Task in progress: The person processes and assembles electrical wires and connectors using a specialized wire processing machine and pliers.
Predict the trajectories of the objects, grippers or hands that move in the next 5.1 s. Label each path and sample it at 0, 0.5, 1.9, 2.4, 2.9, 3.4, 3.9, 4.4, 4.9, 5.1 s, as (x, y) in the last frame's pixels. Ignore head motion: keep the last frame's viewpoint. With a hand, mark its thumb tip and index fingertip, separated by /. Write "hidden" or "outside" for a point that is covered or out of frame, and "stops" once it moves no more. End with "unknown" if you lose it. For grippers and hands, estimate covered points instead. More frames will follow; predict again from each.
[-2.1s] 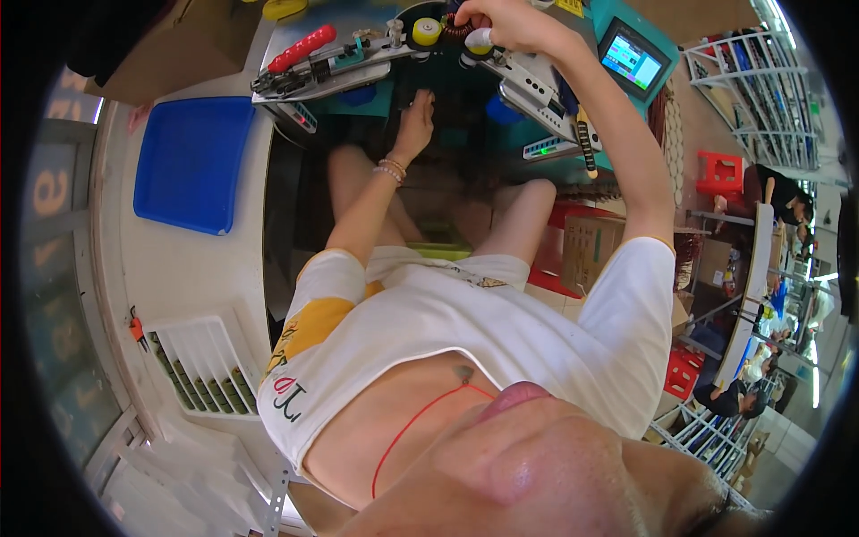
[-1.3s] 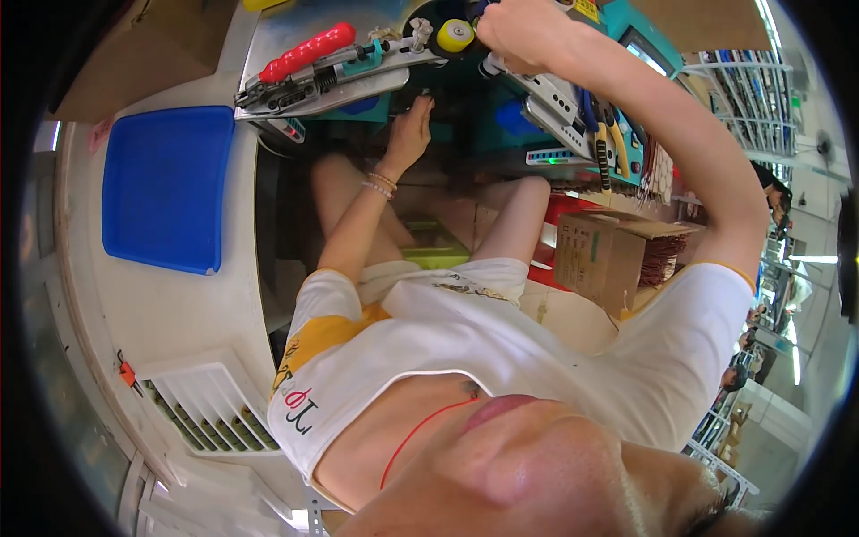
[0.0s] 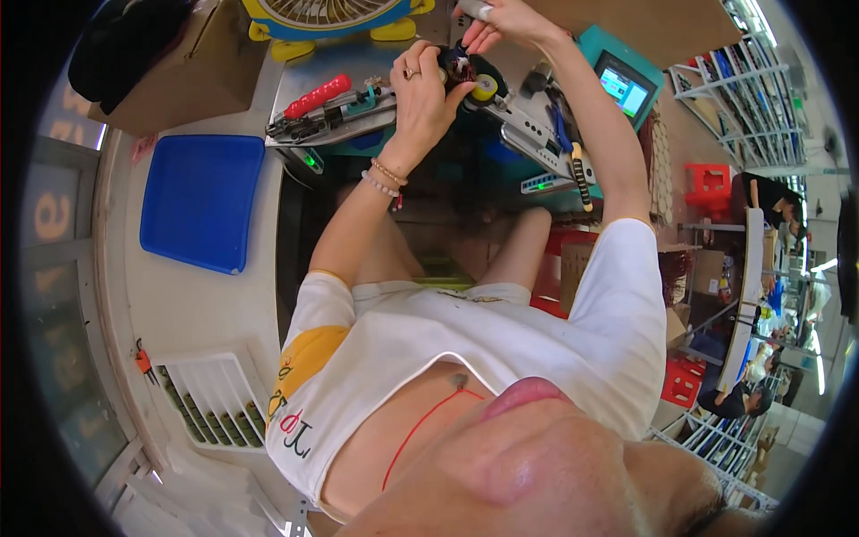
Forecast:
copper-wound ring coil with wire tail: (460, 68) (449, 73) (459, 65) (431, 146) (439, 128) (443, 173) (443, 182) (442, 185) (440, 196) (435, 178)
red-handled toggle clamp lever: (317, 95) (317, 95) (249, 104) (312, 99) stops
yellow-and-black pliers: (580, 168) (580, 168) (580, 168) (580, 168) (579, 140) (520, 260) (522, 267) (523, 273) (523, 284) (523, 285)
left hand: (468, 84)/(440, 49) (443, 134)/(429, 123) (228, 53)/(244, 92) (431, 115)/(450, 116) (438, 103)/(453, 107) (458, 177)/(466, 144) (454, 178)/(465, 161) (446, 179)/(463, 174) (438, 182)/(462, 186) (415, 133)/(463, 165)
right hand: outside/(456, 14) (571, 156)/(557, 135) (467, 82)/(465, 57) (483, 157)/(496, 99) (581, 161)/(595, 139) (525, 283)/(502, 259) (517, 282)/(506, 237) (517, 284)/(508, 251) (524, 294)/(516, 274) (526, 296)/(516, 268)

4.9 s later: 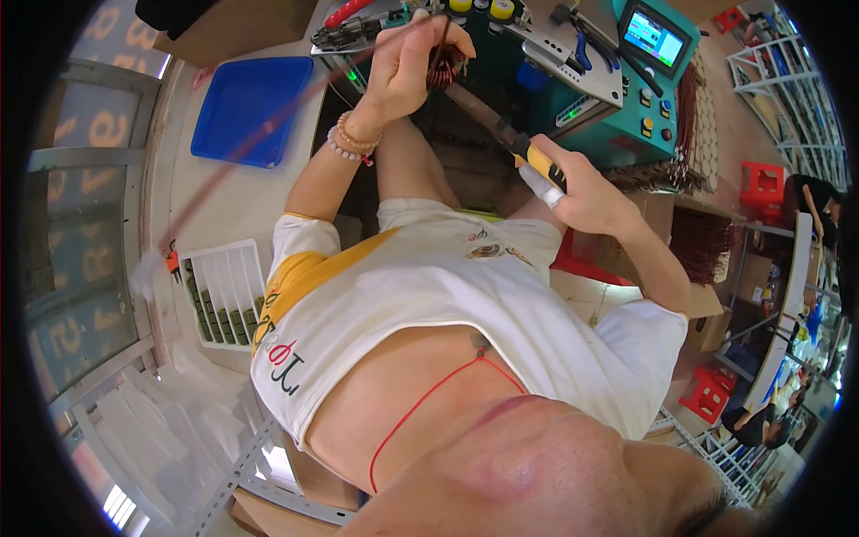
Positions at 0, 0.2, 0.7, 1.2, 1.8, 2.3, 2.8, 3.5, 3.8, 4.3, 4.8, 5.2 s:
copper-wound ring coil with wire tail: (444, 67) (448, 64) (458, 69) (422, 77) (405, 79) (432, 58) (437, 52) (464, 44) (475, 50) outside outside (490, 1)
red-handled toggle clamp lever: (348, 11) (348, 11) (348, 11) (348, 11) (348, 11) (348, 11) (348, 11) (348, 11) (348, 11) (340, 19) (287, 20) (282, 30)
yellow-and-black pliers: (519, 145) (521, 148) (524, 143) (613, 4) (608, 12) stops
small black-handled mallet: (600, 39) (600, 39) (600, 39) (600, 39) (600, 39) (605, 39) (543, 75) (614, 65) (614, 74) stops
left hand: (428, 32)/(461, 55) (422, 15)/(469, 47) (438, 24)/(477, 50) (402, 43)/(443, 59) (386, 51)/(422, 62) (407, 27)/(445, 42) (411, 23)/(446, 40) (419, 12)/(481, 36) (442, 18)/(491, 41) outside outside/(267, 9) outside/(249, 21)
right hand: (534, 184)/(526, 162) (538, 190)/(527, 157) (542, 176)/(534, 143) (607, 16)/(626, 9) (598, 42)/(613, 30) (604, 68)/(607, 57) (562, 114)/(568, 102) (618, 80)/(625, 73) (516, 74)/(516, 41) outside (488, 9)/outside (486, 12)/outside

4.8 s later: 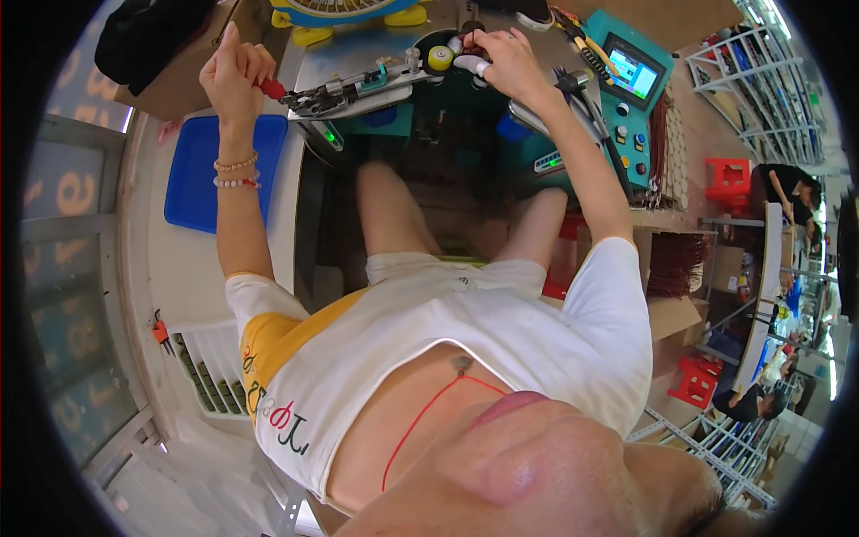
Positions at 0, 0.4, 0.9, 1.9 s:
red-handled toggle clamp lever: (258, 81) (252, 88) (325, 81) (325, 81)
left hand: (232, 27)/(238, 75) (208, 45)/(218, 88) (408, 42)/(391, 43) (456, 116)/(449, 107)
right hand: (470, 60)/(470, 44) (468, 64)/(469, 50) (477, 40)/(475, 15) (525, 121)/(517, 110)

